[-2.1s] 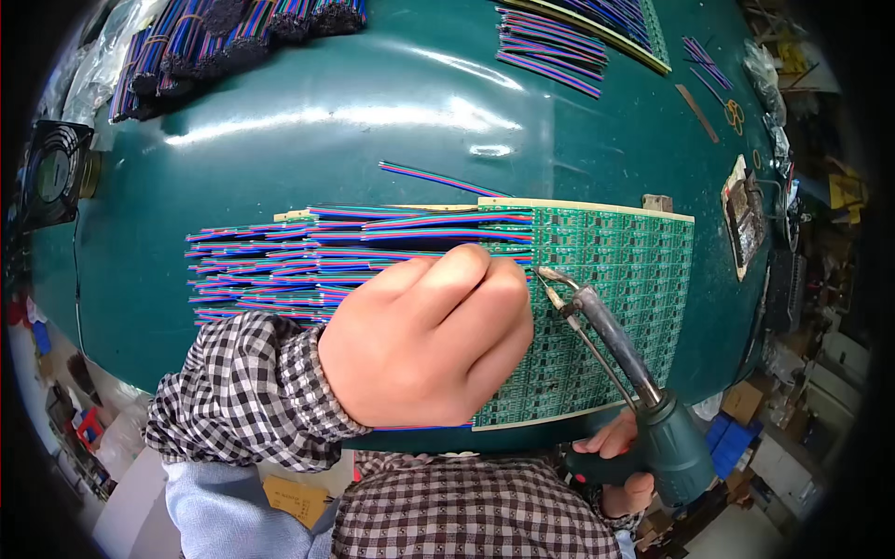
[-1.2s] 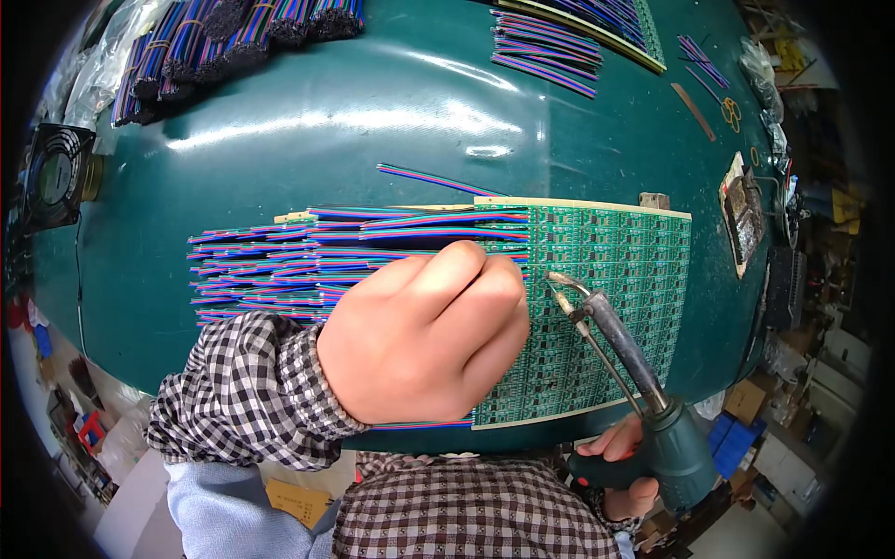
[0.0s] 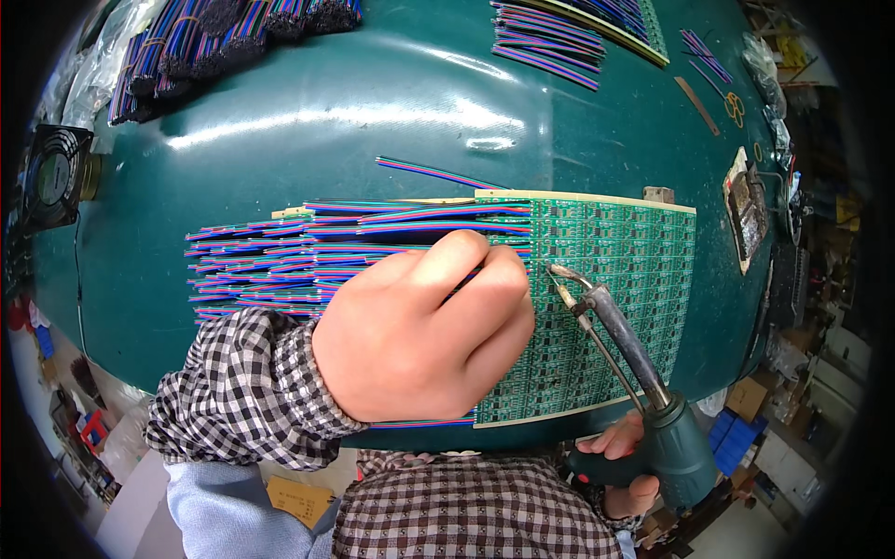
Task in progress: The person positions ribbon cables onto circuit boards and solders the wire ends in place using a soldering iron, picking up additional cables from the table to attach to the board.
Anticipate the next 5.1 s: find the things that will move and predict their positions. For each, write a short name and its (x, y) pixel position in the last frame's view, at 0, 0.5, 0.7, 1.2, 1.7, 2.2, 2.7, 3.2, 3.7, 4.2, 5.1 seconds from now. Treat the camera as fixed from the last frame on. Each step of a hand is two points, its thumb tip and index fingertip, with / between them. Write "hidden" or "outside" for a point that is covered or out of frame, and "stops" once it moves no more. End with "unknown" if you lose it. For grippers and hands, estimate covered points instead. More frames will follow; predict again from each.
green soldering gun: (666, 416) (665, 421) (663, 419) (659, 418) (658, 418) (664, 420) (662, 421) (660, 423) (655, 422) (655, 423) (739, 399)
multicolored ribbon cable: (529, 266) (528, 267) (525, 266) (527, 267) (526, 267) (526, 268) (526, 268) (525, 270) (526, 269) (527, 271) (435, 267)
left hand: (472, 311)/(506, 279) (468, 315)/(509, 276) (463, 310)/(505, 271) (467, 310)/(507, 277) (469, 310)/(507, 280) (472, 311)/(506, 279) (471, 325)/(501, 280) (460, 317)/(503, 274) (470, 312)/(504, 275) (467, 317)/(504, 277) (574, 115)/(597, 99)
right hand: (655, 487)/(637, 409) (647, 492)/(623, 426) (648, 489)/(624, 424) (636, 496)/(613, 416) (631, 494)/(605, 438) (641, 490)/(621, 412) (644, 490)/(624, 412) (634, 495)/(610, 423) (634, 493)/(619, 421) (633, 491)/(623, 410) (742, 449)/(707, 378)

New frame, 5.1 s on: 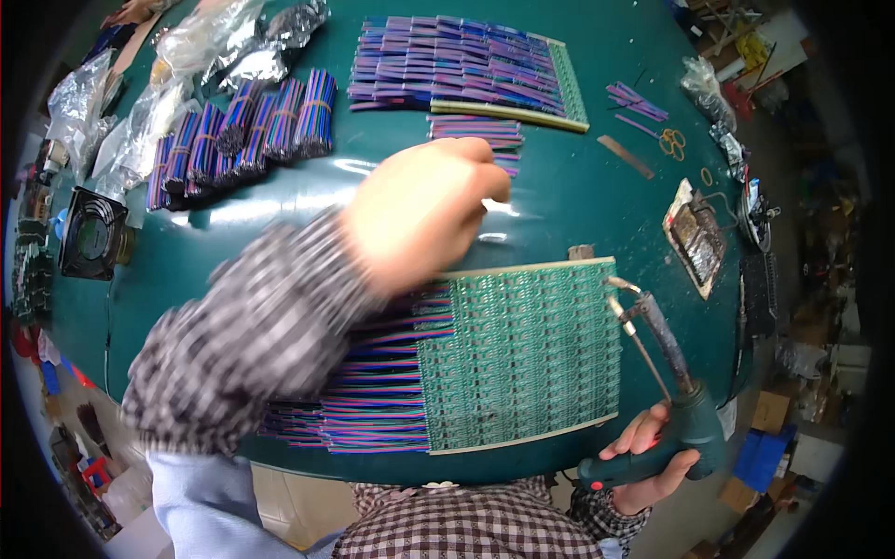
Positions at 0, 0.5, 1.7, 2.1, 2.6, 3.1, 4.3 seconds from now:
green soldering gun: (691, 412) (688, 402) (634, 441) (600, 452) stops
multicolored ribbon cable: hidden (479, 202) (458, 200) stops
left hand: (476, 209)/(492, 191) (468, 200)/(462, 189) (421, 384)/(445, 348) (421, 383)/(432, 349) (418, 378)/(434, 347) stops
right hand: (700, 458)/(656, 400) (700, 445)/(656, 400) (633, 493)/(606, 426) (581, 513)/(564, 460) (566, 516)/(561, 450) (576, 519)/(570, 449) (569, 518)/(567, 447)

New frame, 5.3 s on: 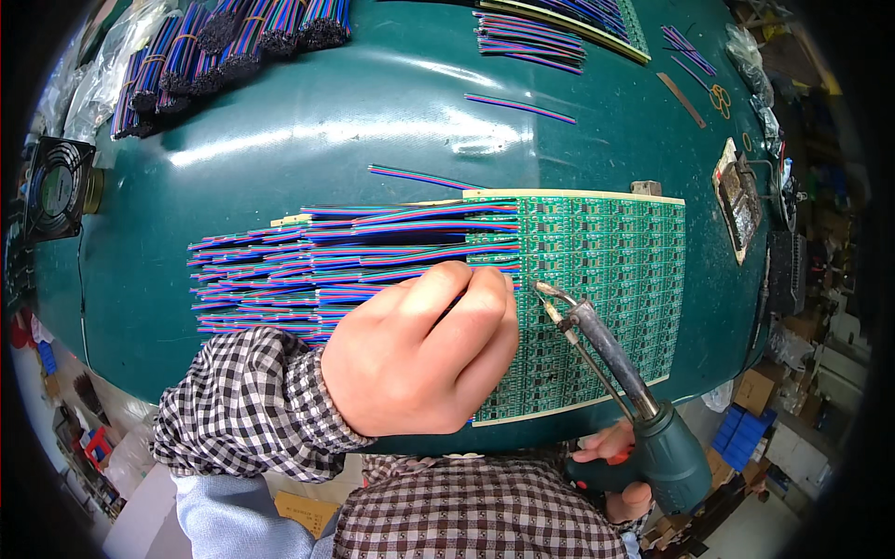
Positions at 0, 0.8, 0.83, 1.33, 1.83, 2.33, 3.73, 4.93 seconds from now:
green soldering gun: (654, 423) (650, 425) (649, 424) (676, 414) (699, 386) (701, 336) (710, 342) (685, 416)
right hand: (635, 494)/(616, 432) (632, 492)/(623, 409) (631, 493)/(622, 409) (675, 471)/(642, 402) (706, 440)/(666, 376) (715, 407)/(677, 365) (727, 368)/(681, 335) (683, 497)/(658, 400)

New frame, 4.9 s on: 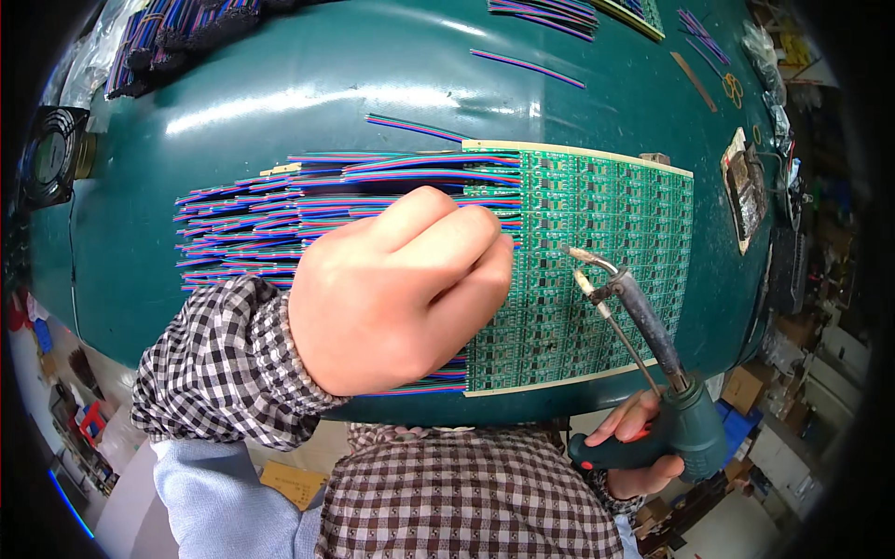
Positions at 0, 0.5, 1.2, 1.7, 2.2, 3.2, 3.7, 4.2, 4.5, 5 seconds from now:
green soldering gun: (684, 401) (670, 409) (660, 406) (658, 405) (665, 406) (733, 349) (734, 329) (737, 345) (729, 337) (725, 319)
multicolored ribbon cable: (529, 66) (529, 66) (529, 66) (529, 66) (529, 66) (529, 66) (563, 88) (532, 24) outside hidden
multicolored ribbon cable: (513, 246) (516, 246) (523, 251) (526, 252) (526, 253) (454, 245) stops
left hand: (448, 290)/(488, 243) (452, 291)/(489, 249) (453, 297)/(492, 256) (452, 298)/(493, 256) (453, 297)/(494, 255) (432, 335)/(506, 280) (549, 80)/(542, 66) (531, 22)/(533, 21) outside unknown
right hand: (678, 487)/(657, 382) (654, 476)/(642, 384) (634, 483)/(633, 384) (637, 499)/(617, 413) (636, 483)/(631, 389) (744, 401)/(705, 342) (748, 373)/(708, 325) (746, 393)/(707, 339) (739, 386)/(699, 339) (731, 375)/(695, 324)

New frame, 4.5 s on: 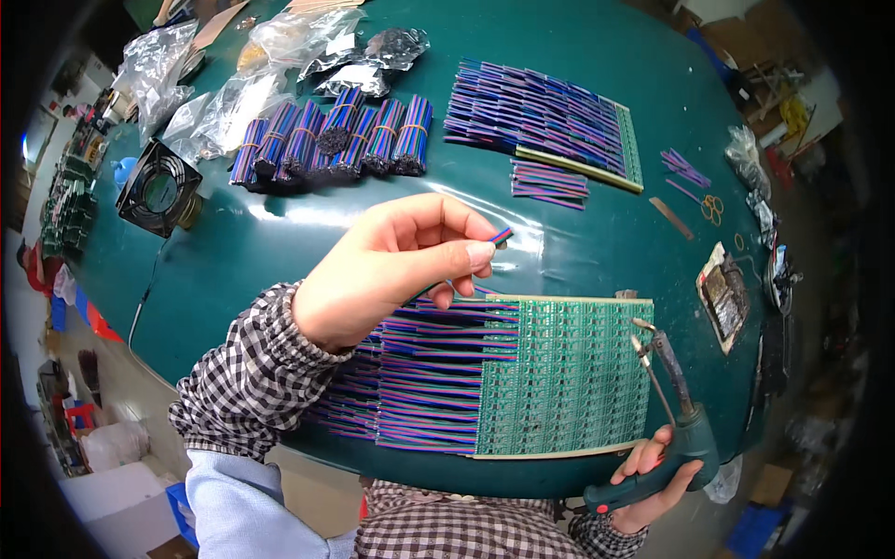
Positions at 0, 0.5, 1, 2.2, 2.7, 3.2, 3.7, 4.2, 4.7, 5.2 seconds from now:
green soldering gun: (691, 426) (689, 413) (686, 401) (702, 421) (690, 431) (670, 462) (640, 479) (630, 487) (627, 488) (621, 489)
multicolored ribbon cable: (489, 245) outside outside (661, 529) (482, 350) (496, 363) (508, 373) (513, 377) stops
left hand: (484, 254)/(491, 244) outside/(758, 515) unknown
right hand: (703, 462)/(666, 432) (697, 456)/(664, 422) (702, 456)/(665, 429) (708, 445)/(670, 422) (704, 470)/(663, 432) (667, 508)/(642, 456) (628, 537)/(609, 474) (607, 537)/(606, 479) (603, 537)/(609, 476) (594, 541)/(594, 485)

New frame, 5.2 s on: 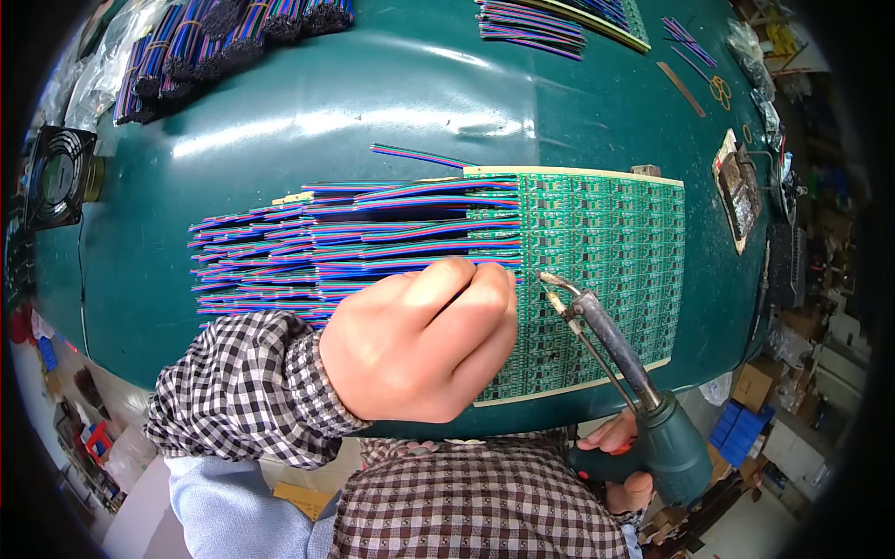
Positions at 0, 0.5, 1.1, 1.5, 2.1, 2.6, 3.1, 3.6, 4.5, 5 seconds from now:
right hand: (634, 491)/(620, 407) (625, 487)/(603, 424) (623, 490)/(614, 405) (632, 497)/(614, 418) (634, 494)/(600, 443) (628, 489)/(595, 437) (625, 491)/(620, 404) (628, 495)/(612, 417) (628, 489)/(623, 398) (633, 486)/(625, 404)

